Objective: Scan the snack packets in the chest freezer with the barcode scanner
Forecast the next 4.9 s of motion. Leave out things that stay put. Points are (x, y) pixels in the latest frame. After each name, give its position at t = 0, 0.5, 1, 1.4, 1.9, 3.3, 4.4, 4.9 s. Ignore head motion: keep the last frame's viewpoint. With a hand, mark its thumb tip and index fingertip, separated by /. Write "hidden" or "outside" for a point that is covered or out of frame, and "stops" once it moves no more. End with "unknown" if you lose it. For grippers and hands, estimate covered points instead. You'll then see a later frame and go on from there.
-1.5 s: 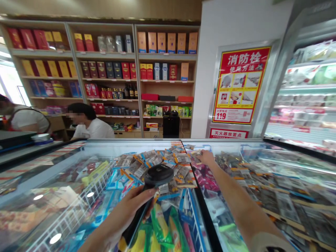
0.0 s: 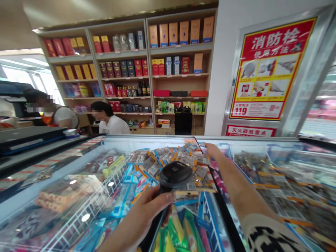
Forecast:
black and yellow barcode scanner: (165, 196) (165, 203) (169, 224) (177, 231) (184, 232) (182, 220) (165, 201) (156, 200)
blue-edged snack packet: hidden (199, 162) (223, 170) (253, 179) hidden hidden hidden hidden
clear snack packet: hidden hidden hidden hidden (219, 188) (280, 182) hidden hidden
orange-edged snack packet: hidden hidden hidden hidden hidden hidden (188, 179) (199, 182)
left hand: (176, 193)/(173, 206) (177, 191)/(175, 208) (184, 208)/(183, 232) (193, 220)/(194, 241) (201, 226)/(200, 241) (195, 208)/(195, 227) (173, 188)/(175, 203) (169, 187)/(166, 202)
right hand: (207, 149)/(204, 146) (206, 161)/(203, 161) unknown

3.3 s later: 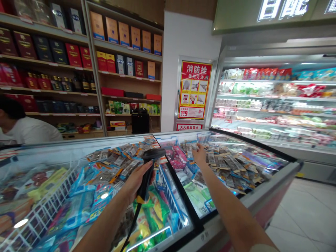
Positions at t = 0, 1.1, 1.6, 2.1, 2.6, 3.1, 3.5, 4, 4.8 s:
black and yellow barcode scanner: (148, 170) (136, 167) (130, 168) (140, 173) (141, 172) (140, 171) (139, 172) (122, 172) (121, 173)
orange-edged snack packet: hidden (149, 161) (157, 161) (171, 154) (173, 154) (174, 153) (184, 149) (214, 147) hidden
left hand: (154, 162)/(154, 172) (141, 158)/(143, 167) (138, 158)/(137, 169) (146, 163)/(148, 174) (146, 162)/(149, 172) (144, 161)/(147, 169) (145, 162)/(146, 171) (132, 161)/(130, 171) (130, 161)/(127, 172)
right hand: (193, 150)/(195, 144) (150, 157)/(156, 162) (161, 159)/(162, 160) (176, 156)/(176, 155) unknown

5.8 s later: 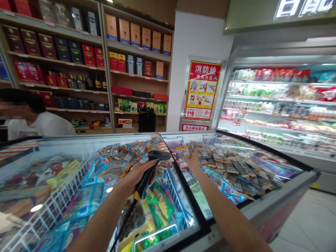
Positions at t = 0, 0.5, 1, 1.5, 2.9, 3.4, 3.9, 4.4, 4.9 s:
black and yellow barcode scanner: (150, 172) (151, 171) (150, 170) (142, 169) (146, 171) (149, 172) (146, 170) (144, 168) (138, 166)
orange-edged snack packet: (183, 157) (185, 156) (186, 155) (193, 147) hidden hidden hidden hidden hidden
left hand: (156, 161)/(157, 171) (156, 161)/(157, 171) (155, 160)/(157, 169) (148, 159)/(149, 168) (152, 161)/(153, 171) (155, 162)/(156, 173) (152, 159)/(152, 168) (150, 158)/(151, 165) (143, 157)/(146, 166)

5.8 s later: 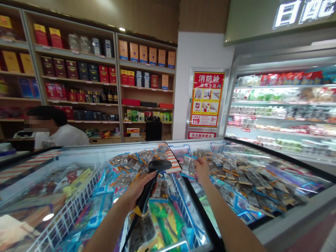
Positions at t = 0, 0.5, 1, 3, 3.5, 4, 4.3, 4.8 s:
blue-edged snack packet: (190, 167) (188, 167) (199, 162) hidden hidden hidden hidden hidden
left hand: (156, 173)/(157, 180) (159, 174)/(160, 184) (151, 170)/(153, 179) (150, 172)/(150, 182) (157, 173)/(157, 183) (157, 173)/(159, 181) stops
right hand: (194, 160)/(192, 157) (192, 161)/(191, 157) (203, 158)/(203, 155) unknown

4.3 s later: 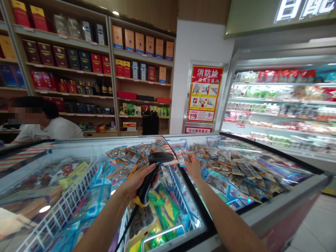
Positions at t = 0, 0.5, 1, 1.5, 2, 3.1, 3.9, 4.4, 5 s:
black and yellow barcode scanner: (151, 175) (152, 174) (142, 173) (134, 172) (124, 168) (138, 177) stops
blue-edged snack packet: (182, 157) (182, 157) (196, 154) (195, 155) hidden hidden hidden hidden hidden
orange-edged packet of dark snacks: (141, 218) (141, 218) (141, 218) (141, 218) (141, 218) (180, 159) (183, 158) stops
left hand: (156, 164)/(158, 173) (156, 163)/(159, 170) (147, 162)/(149, 169) (141, 160)/(142, 167) (131, 157)/(132, 165) (143, 165)/(146, 173) (142, 165)/(146, 173) (144, 166)/(148, 174) (143, 165)/(148, 171)
right hand: (186, 160)/(186, 157) (184, 160)/(185, 156) (199, 156)/(200, 154) (189, 164)/(188, 159) (163, 185)/(162, 173) (181, 158)/(184, 153) (185, 159)/(187, 156) unknown

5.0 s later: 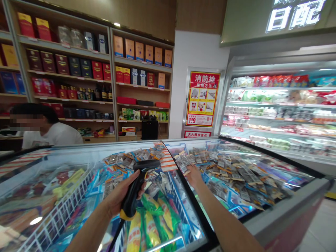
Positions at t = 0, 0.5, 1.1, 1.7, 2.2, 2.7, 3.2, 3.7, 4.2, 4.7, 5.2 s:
black and yellow barcode scanner: (136, 185) (132, 183) (117, 180) (111, 182) (117, 182) (137, 187) (141, 187) (141, 187) (145, 188) (156, 176) (155, 178)
orange-edged packet of dark snacks: (183, 165) (188, 162) (193, 160) hidden hidden hidden hidden hidden hidden hidden hidden
blue-edged snack packet: hidden hidden hidden hidden (149, 174) (179, 162) (179, 162) (179, 162) (179, 162) (181, 161) (182, 161)
left hand: (141, 172)/(146, 179) (137, 171)/(141, 177) (124, 167)/(126, 176) (121, 168)/(119, 179) (125, 168)/(125, 178) (143, 172)/(144, 182) (147, 174)/(148, 185) (146, 175)/(149, 185) (150, 177)/(152, 187) (159, 164)/(163, 172) (157, 168)/(161, 176)

